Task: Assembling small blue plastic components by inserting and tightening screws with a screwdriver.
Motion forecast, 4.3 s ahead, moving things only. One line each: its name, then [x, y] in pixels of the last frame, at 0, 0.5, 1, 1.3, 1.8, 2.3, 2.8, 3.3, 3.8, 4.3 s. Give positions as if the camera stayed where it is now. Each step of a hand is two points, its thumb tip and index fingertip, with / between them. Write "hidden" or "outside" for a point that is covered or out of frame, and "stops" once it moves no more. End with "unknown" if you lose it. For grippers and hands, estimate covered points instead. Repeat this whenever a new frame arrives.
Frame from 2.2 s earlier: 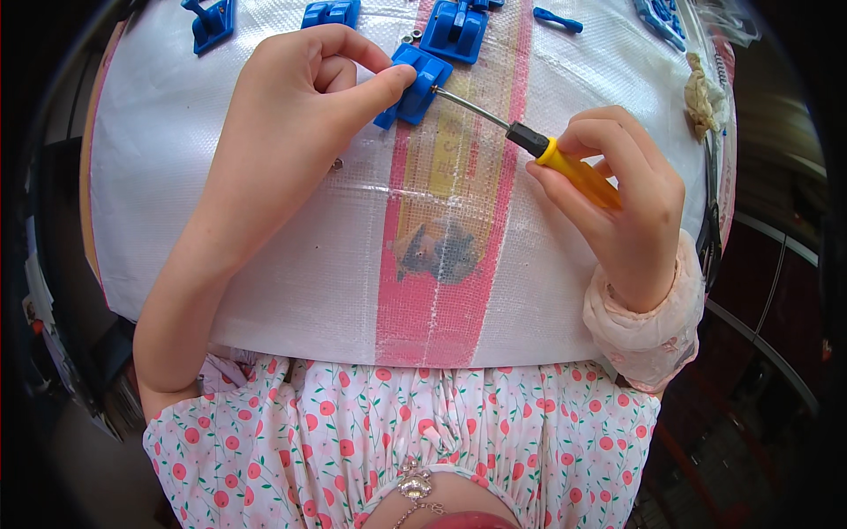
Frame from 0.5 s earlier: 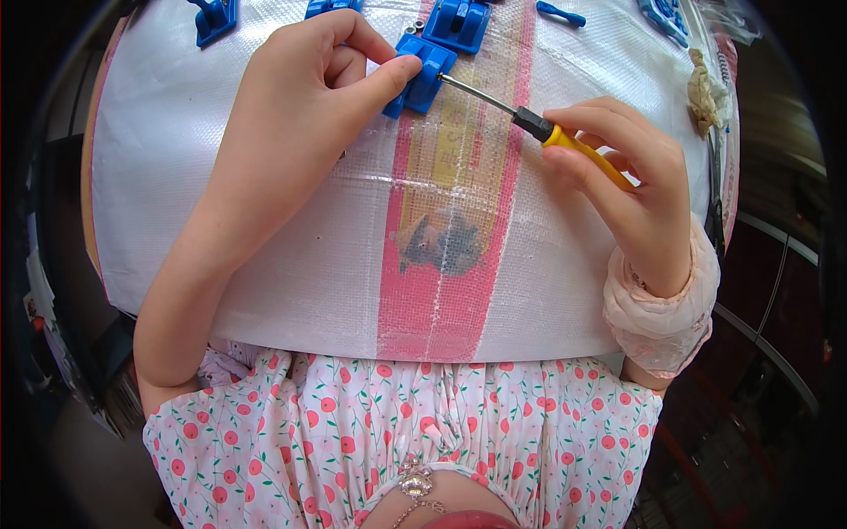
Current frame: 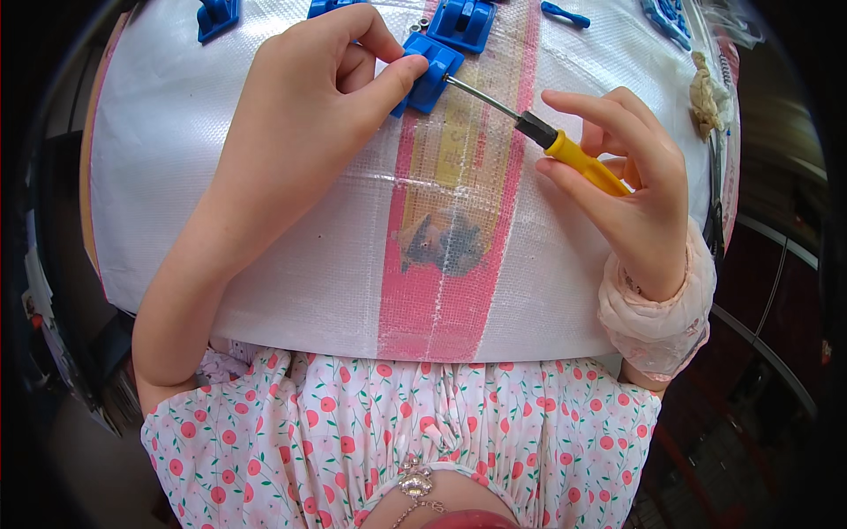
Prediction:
right hand: [545, 164]/[540, 105] [557, 155]/[556, 117] [550, 166]/[567, 135] [550, 161]/[573, 140] [556, 164]/[571, 134] [554, 159]/[566, 129] [540, 168]/[564, 135] [563, 148]/[551, 130] [558, 154]/[565, 125] [559, 138]/[555, 129]

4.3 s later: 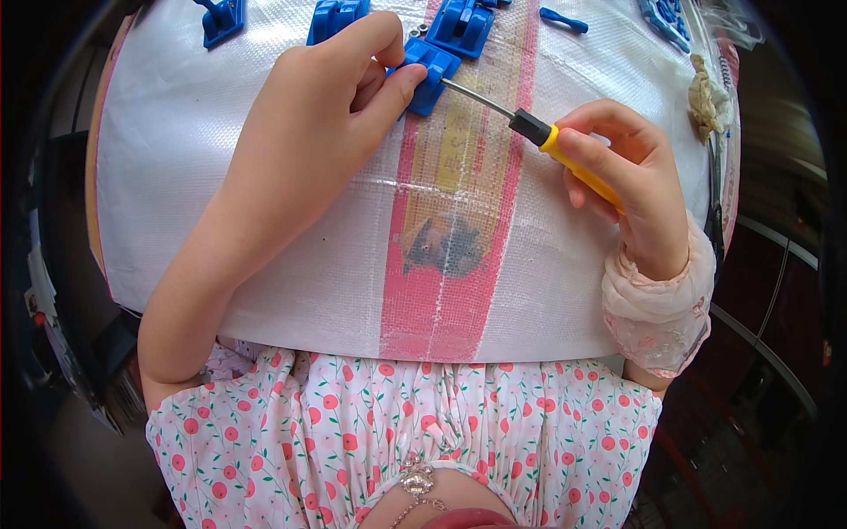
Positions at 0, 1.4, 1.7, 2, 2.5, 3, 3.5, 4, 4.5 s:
yellow-handled screwdriver: [536, 131] [550, 109] [554, 103] [550, 109] [559, 102] stops
left hand: [410, 82]/[375, 82] [413, 84]/[399, 45] [429, 76]/[413, 65] [431, 83]/[415, 74] [434, 85]/[418, 76] [433, 85]/[417, 77] [433, 87]/[420, 78] [428, 87]/[412, 79] [436, 88]/[416, 79]
right hand: [557, 140]/[553, 131] [564, 141]/[581, 111] [573, 127]/[581, 102] [571, 126]/[582, 110] [578, 120]/[592, 113] [580, 136]/[597, 106] [596, 111]/[593, 93] [586, 137]/[593, 106] [591, 120]/[612, 103]

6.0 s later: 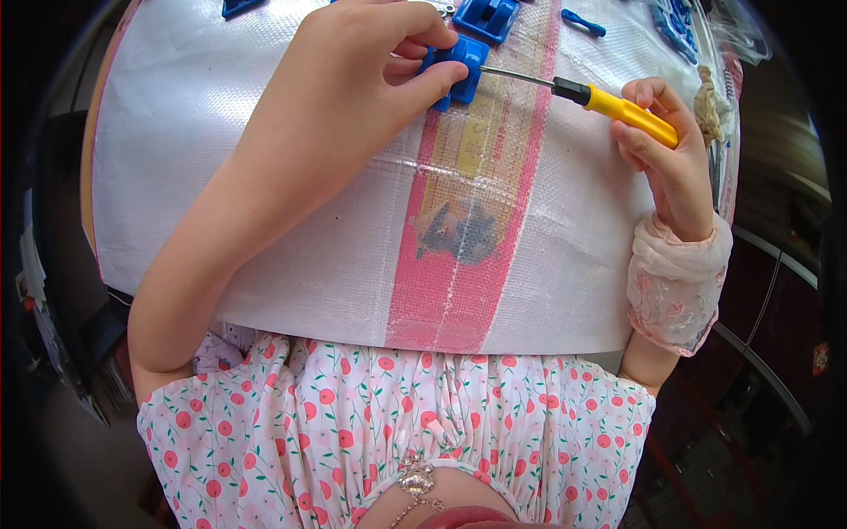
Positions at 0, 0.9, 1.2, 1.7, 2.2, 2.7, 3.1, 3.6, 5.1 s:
blue plastic bracket with lever: [458, 69] [452, 71] [453, 73] [450, 73] [446, 71] [434, 68] stops
yellow-handled screwdriver: [580, 94] [579, 85] [581, 85] [573, 88] [567, 93] [558, 97] [557, 103] [556, 99] [559, 96]
left hand: [462, 72]/[443, 67] [459, 70]/[435, 66] [458, 73]/[430, 68] [455, 73]/[432, 68] [439, 69]/[418, 66] [428, 66]/[406, 58] [434, 75]/[417, 68] [431, 69]/[408, 62] [418, 67]/[405, 53]
right hand: [615, 131]/[626, 96] [615, 112]/[630, 87] [617, 112]/[634, 87] [604, 117]/[610, 88] [599, 121]/[609, 101] [583, 132]/[604, 100] [581, 137]/[596, 102] [595, 128]/[601, 106] [594, 132]/[605, 109]

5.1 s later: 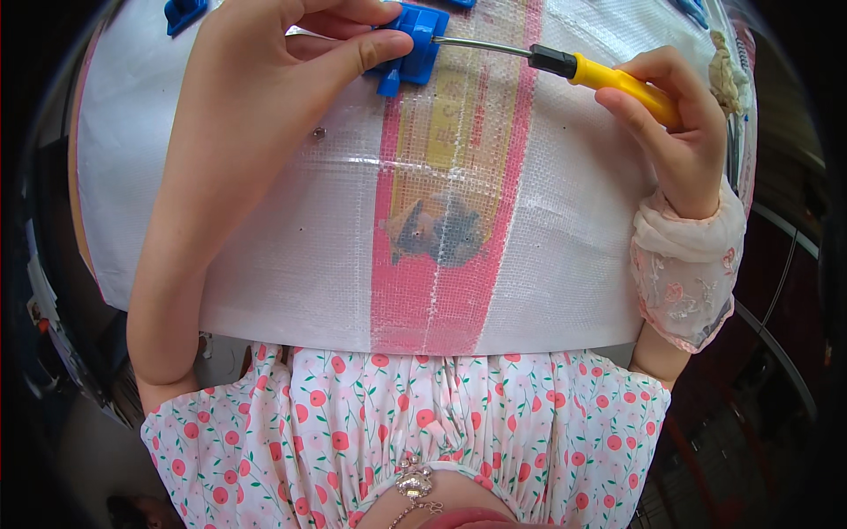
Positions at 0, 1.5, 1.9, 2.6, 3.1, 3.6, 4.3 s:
blue plastic bracket with lever: [412, 44] [435, 47] [470, 55] [489, 84] [464, 92] [432, 77] [389, 45]
yellow-handled screwdriver: [562, 65] [650, 46] [630, 68] [653, 70] [653, 70] [663, 65] [558, 83]
left hand: [394, 46]/[377, 34] [457, 100]/[426, 32] [459, 124]/[442, 64] [486, 100]/[466, 56] [498, 161]/[462, 70] [450, 145]/[464, 51] [415, 102]/[397, 35]
right hand: [607, 104]/[618, 78] [680, 85]/[678, 85] [654, 94]/[666, 71] [500, 133]/[487, 53] [633, 94]/[626, 36] [665, 111]/[672, 79] [573, 130]/[577, 101]

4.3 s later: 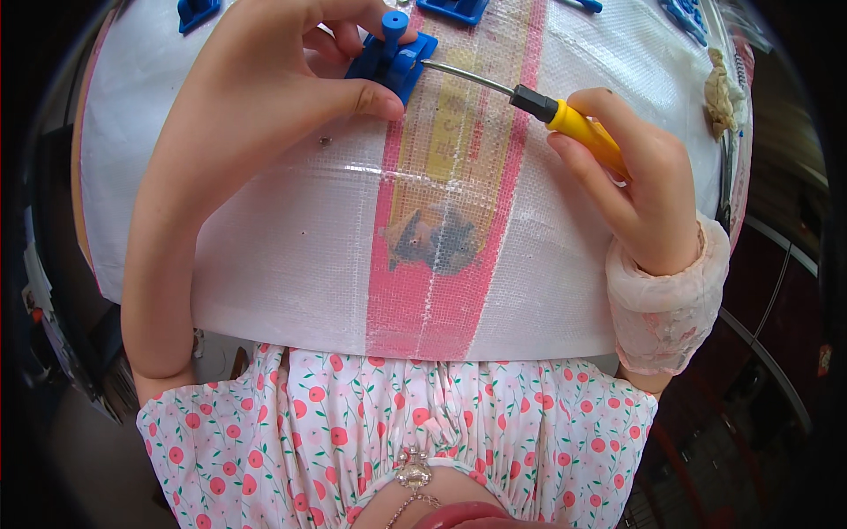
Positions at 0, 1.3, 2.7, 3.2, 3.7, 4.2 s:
blue plastic bracket with lever: [392, 63] [387, 81] [416, 93] [400, 55] [369, 57] [386, 60]
yellow-handled screwdriver: [543, 107] [511, 132] [547, 155] [578, 183] [540, 172] [530, 181]
left hand: [414, 119]/[400, 53] [405, 121]/[394, 77] [424, 138]/[433, 92] [388, 121]/[398, 55] [363, 114]/[368, 37] [417, 118]/[412, 51]
right hand: [560, 146]/[566, 119] [512, 161]/[525, 126] [570, 174]/[562, 147] [575, 170]/[586, 130] [552, 155]/[569, 116] [538, 162]/[532, 122]

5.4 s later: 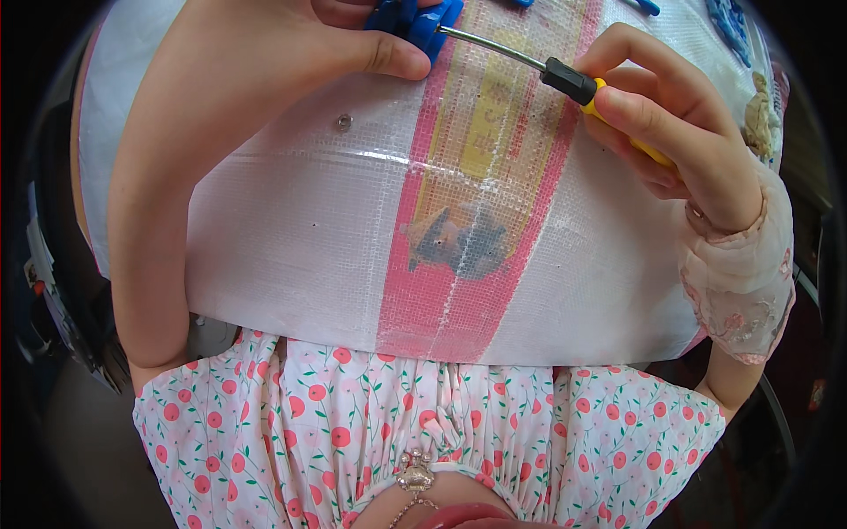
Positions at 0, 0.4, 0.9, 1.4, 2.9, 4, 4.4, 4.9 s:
blue plastic bracket with lever: [414, 22] [425, 32] [415, 40] [428, 54] [424, 51] [424, 59] [434, 45] [447, 57]
yellow-handled screwdriver: [577, 86] [577, 91] [555, 85] [569, 93] [559, 105] [562, 96] [571, 99] [592, 102]
left hand: [444, 72]/[426, 11] [455, 73]/[437, 17] [439, 82]/[440, 31] [415, 57]/[436, 33] [385, 48]/[412, 34] [415, 76]/[432, 53] [444, 59]/[455, 30] [463, 98]/[464, 14]
right hand: [608, 95]/[578, 88] [601, 90]/[582, 101] [576, 71]/[566, 97] [580, 134]/[559, 76] [574, 139]/[562, 88] [572, 126]/[551, 80] [584, 128]/[561, 86] [575, 114]/[554, 30]

